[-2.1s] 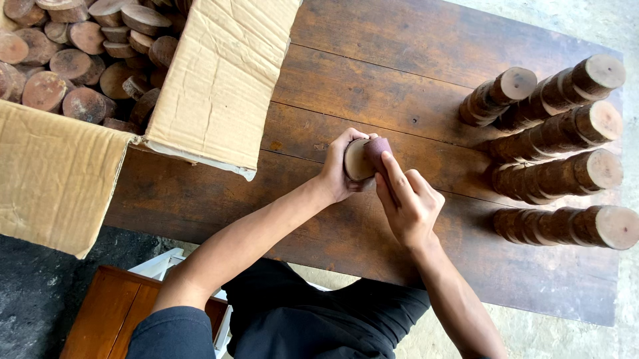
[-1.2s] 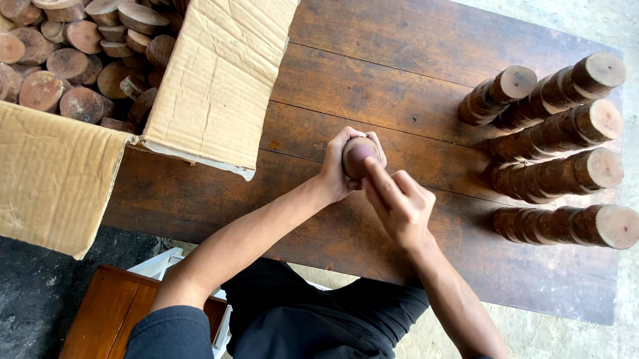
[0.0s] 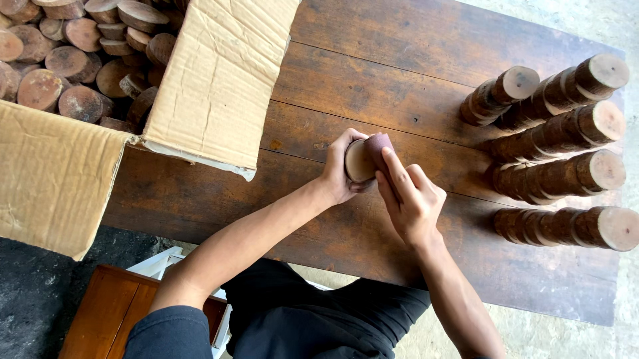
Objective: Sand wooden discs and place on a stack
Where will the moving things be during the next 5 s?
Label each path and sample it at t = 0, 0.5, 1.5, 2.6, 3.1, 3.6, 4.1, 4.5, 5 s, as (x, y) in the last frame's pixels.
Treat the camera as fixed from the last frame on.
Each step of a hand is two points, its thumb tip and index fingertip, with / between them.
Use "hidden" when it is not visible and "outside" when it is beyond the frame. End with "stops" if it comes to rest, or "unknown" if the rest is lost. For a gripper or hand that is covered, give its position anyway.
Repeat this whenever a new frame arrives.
purple sandpaper roll: (381, 157) (380, 157) (376, 159) (356, 169) (355, 169) (353, 172) (365, 164) (411, 149) (388, 162)
light wooden disc: (361, 161) (362, 162) (363, 162) (366, 161) (366, 161) (366, 162) (366, 157) (376, 136) (457, 91)
left hand: (366, 137)/(372, 155) (366, 137)/(370, 158) (369, 136)/(371, 160) (368, 137)/(381, 160) (368, 138)/(377, 159) (369, 137)/(380, 160) (368, 133)/(382, 152) (358, 110)/(388, 127) (460, 99)/(435, 92)
right hand: (381, 173)/(384, 151) (381, 176)/(382, 154) (376, 179)/(377, 158) (359, 190)/(355, 173) (359, 190)/(355, 174) (359, 194)/(355, 178) (366, 181)/(366, 162) (404, 150)/(411, 132) (376, 159)/(382, 142)

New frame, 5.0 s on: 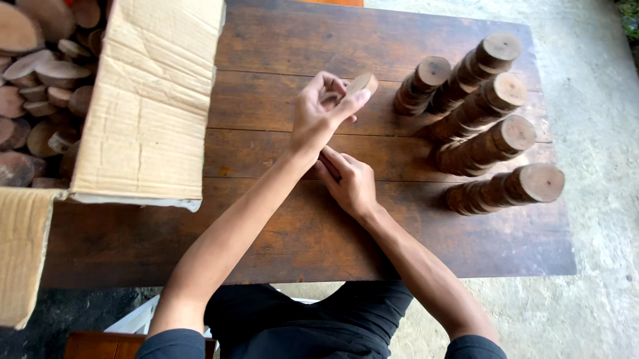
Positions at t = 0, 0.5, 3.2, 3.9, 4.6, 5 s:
purple sandpaper roll: (329, 165) (318, 148) (305, 162) (319, 155) (320, 165) (310, 168)
light wooden disc: (360, 89) (449, 57) (438, 60) stops
brown wooden disc: hidden hidden outside (283, 182) (306, 166) (308, 170)
left hand: (365, 95)/(346, 93) (463, 76)/(441, 62) outside (270, 140)/(307, 173) (297, 135)/(321, 158) (303, 142)/(317, 164)
right hand: (317, 164)/(319, 148) (333, 167)/(323, 150) (303, 166)/(299, 150) (317, 158)/(315, 142) (323, 175)/(322, 154) (314, 185)/(306, 166)

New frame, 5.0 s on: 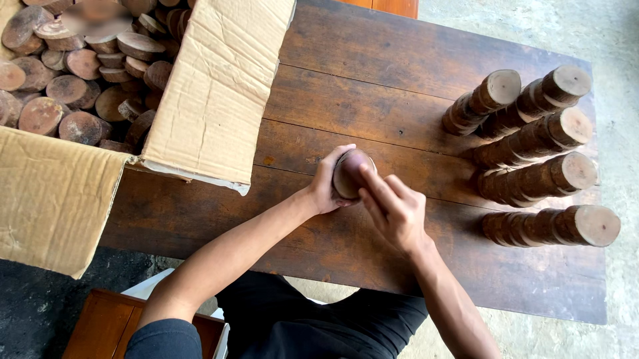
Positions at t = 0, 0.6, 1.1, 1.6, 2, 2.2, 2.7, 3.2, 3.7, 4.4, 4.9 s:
purple sandpaper roll: (362, 174) (351, 179) (357, 175) (365, 167) (347, 180) (368, 166) (366, 165) (353, 175) (358, 173) (350, 178) (356, 173)
right hand: (363, 191)/(360, 171) (358, 195)/(353, 177) (361, 192)/(358, 173) (369, 180)/(366, 160) (354, 196)/(350, 180) (367, 180)/(366, 160) (367, 188)/(363, 169) (359, 194)/(354, 174) (362, 188)/(356, 169) (356, 195)/(350, 175) (361, 189)/(356, 168)

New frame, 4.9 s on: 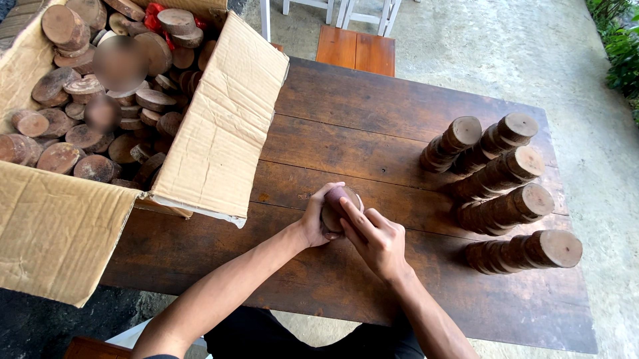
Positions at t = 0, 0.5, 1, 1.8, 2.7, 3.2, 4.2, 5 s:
purple sandpaper roll: (342, 206) (347, 201) (347, 202) (344, 202) (353, 198) (353, 200) (354, 202) (331, 225)
right hand: (348, 221)/(342, 202) (349, 218)/(345, 199) (349, 218)/(345, 201) (350, 215)/(345, 198) (356, 216)/(352, 196) (357, 218)/(352, 199) (357, 219)/(353, 200) (339, 240)/(332, 224)

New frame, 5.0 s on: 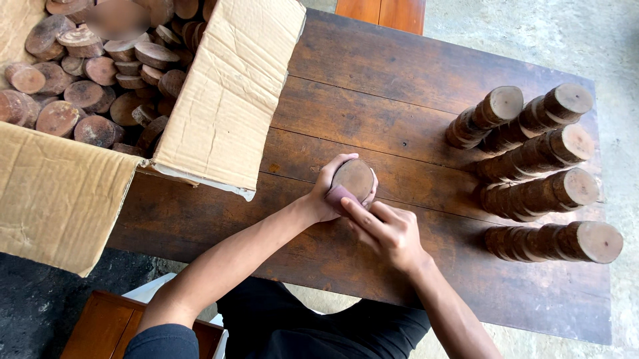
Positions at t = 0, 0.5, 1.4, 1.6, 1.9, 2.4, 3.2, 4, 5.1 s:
purple sandpaper roll: (345, 202) (346, 199) (348, 202) (372, 180) (348, 205) (353, 202) (378, 188) (365, 196) (379, 183)
right hand: (354, 219)/(347, 201) (357, 217)/(350, 199) (357, 218)/(351, 201) (377, 198)/(372, 180) (358, 221)/(350, 204) (362, 218)/(355, 203) (379, 205)/(376, 188) (374, 213)/(368, 195) (379, 199)/(376, 181)

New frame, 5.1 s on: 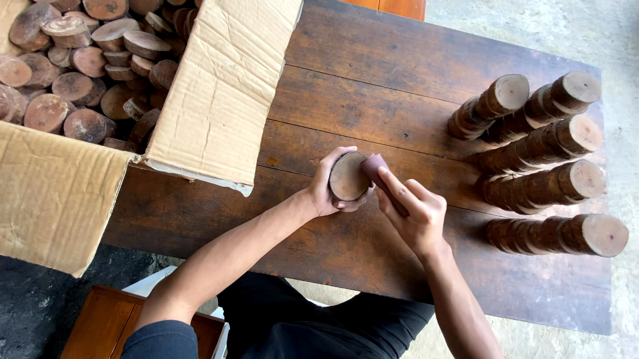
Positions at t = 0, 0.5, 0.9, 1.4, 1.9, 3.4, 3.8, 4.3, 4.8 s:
purple sandpaper roll: (381, 177) (375, 173) (370, 174) (367, 172) (371, 169) (386, 147) (396, 166) (355, 163) (350, 165)
brown wooden disc: (349, 177) (351, 179) (352, 179) (354, 180) (356, 180) (499, 85) stops
left hand: (351, 144)/(371, 181) (356, 148)/(371, 179) (358, 152)/(368, 175) (361, 150)/(370, 173) (363, 150)/(375, 174) (545, 122)/(522, 89) (512, 93)/(490, 76) outside (75, 50)/(58, 12)
right hand: (381, 193)/(378, 175) (375, 191)/(372, 171) (374, 192)/(372, 172) (371, 189)/(367, 169) (374, 187)/(374, 166) (394, 171)/(400, 182) (391, 165)/(392, 152) (355, 165)/(358, 152) (351, 165)/(353, 155)

